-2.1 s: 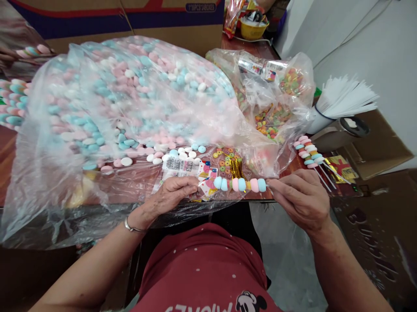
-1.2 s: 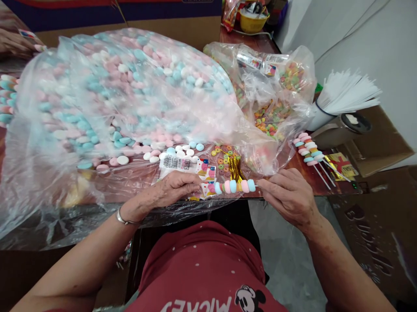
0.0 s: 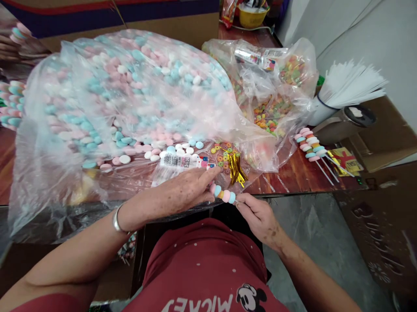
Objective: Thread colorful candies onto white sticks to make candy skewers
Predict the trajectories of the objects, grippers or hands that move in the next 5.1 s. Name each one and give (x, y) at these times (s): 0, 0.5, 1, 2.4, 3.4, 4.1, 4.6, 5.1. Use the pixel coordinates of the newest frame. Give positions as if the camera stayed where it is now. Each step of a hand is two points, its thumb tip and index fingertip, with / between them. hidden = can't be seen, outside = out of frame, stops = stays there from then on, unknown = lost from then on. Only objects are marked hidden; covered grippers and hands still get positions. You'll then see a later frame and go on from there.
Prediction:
pink and blue candy skewer: (218, 192) (215, 182) (205, 186) (206, 173) (201, 168) (212, 162) (192, 186) (200, 200)
clear printed candy wrapper: (208, 185) (190, 166) (189, 158) (201, 166) (199, 163) (212, 162) (192, 186) (200, 200)
left hand: (216, 196)/(228, 176) (187, 175)/(191, 170) (206, 155)/(204, 160) (225, 179)/(221, 180) (219, 168)/(218, 170) (220, 178)/(220, 187) (219, 219)/(230, 223) (207, 195)/(213, 189)
right hand: (237, 203)/(234, 210) (232, 200)/(229, 208) (214, 206)/(210, 216) (219, 193)/(213, 195) (216, 193)/(213, 204) (215, 187)/(214, 179) (215, 191)/(212, 197) (214, 201)/(215, 207)

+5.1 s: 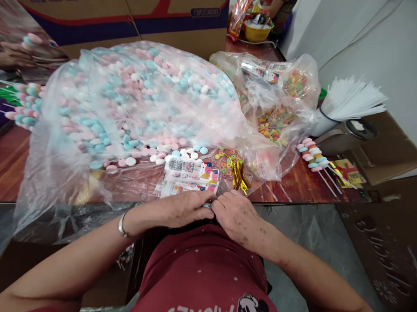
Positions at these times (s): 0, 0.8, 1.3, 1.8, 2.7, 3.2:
pink and blue candy skewer: (203, 206) (187, 206) (186, 207) (198, 203) (199, 203) (191, 216)
clear printed candy wrapper: (203, 206) (187, 206) (186, 207) (198, 203) (199, 203) (189, 217)
left hand: (211, 201)/(217, 195) (202, 187)/(197, 194) (200, 187)/(194, 191) (211, 181)/(205, 184) (213, 181)/(208, 183) (213, 214)/(215, 212)
right hand: (217, 207)/(217, 214) (243, 158)/(235, 160) unknown

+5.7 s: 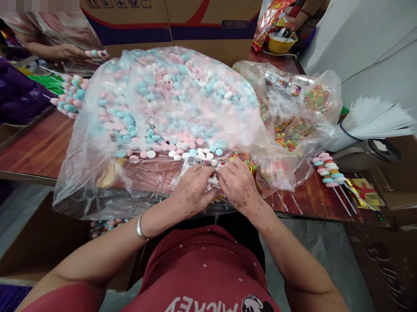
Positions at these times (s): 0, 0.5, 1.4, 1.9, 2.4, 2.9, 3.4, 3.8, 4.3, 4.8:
pink, white and blue candy skewer: (331, 166) (331, 166) (335, 170) (316, 176) (258, 182) (257, 185) (252, 183) (245, 189) (253, 184) (250, 183)
clear printed candy wrapper: (203, 180) (212, 186) (213, 191) (209, 188) (205, 188) stops
left hand: (215, 185)/(215, 176) (217, 185)/(210, 193) (219, 193)/(222, 197) (217, 189)/(217, 191) (214, 188)/(213, 193) (211, 186)/(212, 190) (209, 188)/(212, 191) (208, 184)/(213, 185) (206, 182)/(209, 185) (208, 186)/(212, 189)
right hand: (218, 173)/(218, 179) (229, 180)/(229, 187) (351, 186)/(351, 191) (348, 199)/(344, 186) (298, 198)/(288, 190) (294, 200)/(287, 193) (290, 200)/(282, 191) (282, 203)/(274, 199) (289, 200)/(281, 194) (286, 198)/(278, 191)

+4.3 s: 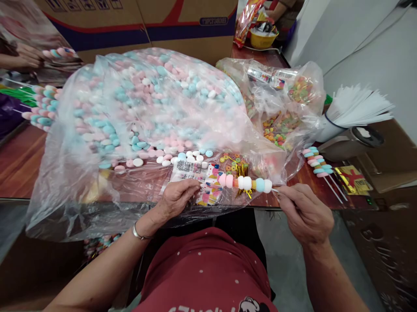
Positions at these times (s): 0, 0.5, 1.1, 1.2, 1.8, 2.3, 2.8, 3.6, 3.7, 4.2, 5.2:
pink, white and blue candy skewer: (244, 183) (240, 182) (231, 188) (230, 187) (239, 184) (233, 189) (239, 183) (240, 188) (240, 189) (240, 188) (233, 188)
left hand: (197, 186)/(200, 188) (198, 189)/(203, 192) (198, 187)/(202, 189) (202, 192)/(201, 193) (201, 193)/(202, 195) (204, 194)/(198, 200) (202, 193)/(201, 202) (201, 192)/(204, 195) (200, 191)/(204, 196) (201, 195)/(199, 195) (201, 193)/(199, 197)
right hand: (280, 195)/(272, 190) (277, 194)/(268, 188) (267, 194)/(259, 193) (266, 194)/(257, 193) (273, 195)/(265, 191) (270, 198)/(260, 194) (275, 195)/(266, 189) (274, 197)/(268, 194) (275, 198)/(268, 195) (273, 198)/(267, 194) (270, 199)/(261, 195)

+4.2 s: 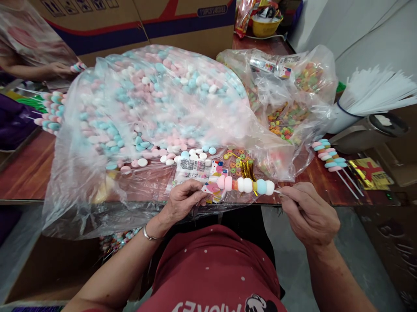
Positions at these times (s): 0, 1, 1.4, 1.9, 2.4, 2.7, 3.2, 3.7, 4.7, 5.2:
pink, white and blue candy skewer: (244, 185) (238, 187) (236, 197) (236, 186) (235, 191) (235, 186) (236, 196) (232, 192) (228, 176) (212, 181)
clear printed candy wrapper: (202, 192) (204, 191) (208, 197) (208, 189) (210, 191) (210, 186) (208, 189) (213, 195) (212, 163) (201, 160)
left hand: (206, 194)/(203, 194) (206, 191)/(203, 195) (209, 196)/(208, 198) (209, 192)/(206, 196) (208, 192)/(206, 197) (210, 191)/(207, 195) (206, 187)/(205, 190) (213, 199)/(219, 192) (217, 193)/(213, 191) (215, 152)/(210, 152)
right hand: (281, 195)/(275, 191) (277, 196)/(268, 193) (276, 198)/(266, 197) (275, 192)/(266, 194) (274, 197)/(266, 199) (271, 196)/(264, 201) (274, 199)/(268, 205) (266, 193)/(260, 199) (250, 197)/(247, 207) (227, 204)/(224, 214)

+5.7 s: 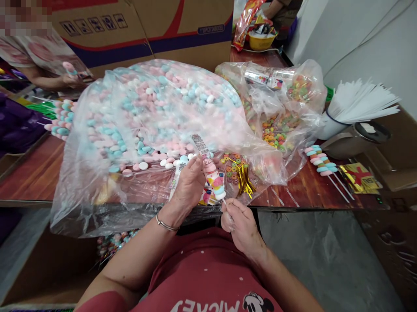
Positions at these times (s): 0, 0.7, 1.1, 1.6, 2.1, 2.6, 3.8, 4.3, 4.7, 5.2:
pink, white and blue candy skewer: (212, 177) (209, 180) (201, 172) (210, 163) (220, 168) (188, 219) (193, 202) (195, 201) (195, 200) (200, 204)
clear printed candy wrapper: (208, 167) (205, 176) (198, 168) (210, 163) (220, 168) (188, 219) (193, 202) (195, 201) (195, 200) (200, 204)
left hand: (206, 159)/(212, 160) (220, 168)/(216, 171) (217, 167)/(214, 166) (228, 182)/(233, 193) (230, 199)/(232, 207) (213, 214)/(223, 210) (205, 180)/(204, 188) (205, 180)/(203, 186) (206, 180)/(203, 184) (212, 184)/(210, 187)
right hand: (225, 202)/(224, 212) (225, 205)/(219, 207) (223, 206)/(219, 207) (222, 199)/(217, 207) (222, 185)/(221, 191) (212, 207)/(212, 213) unknown

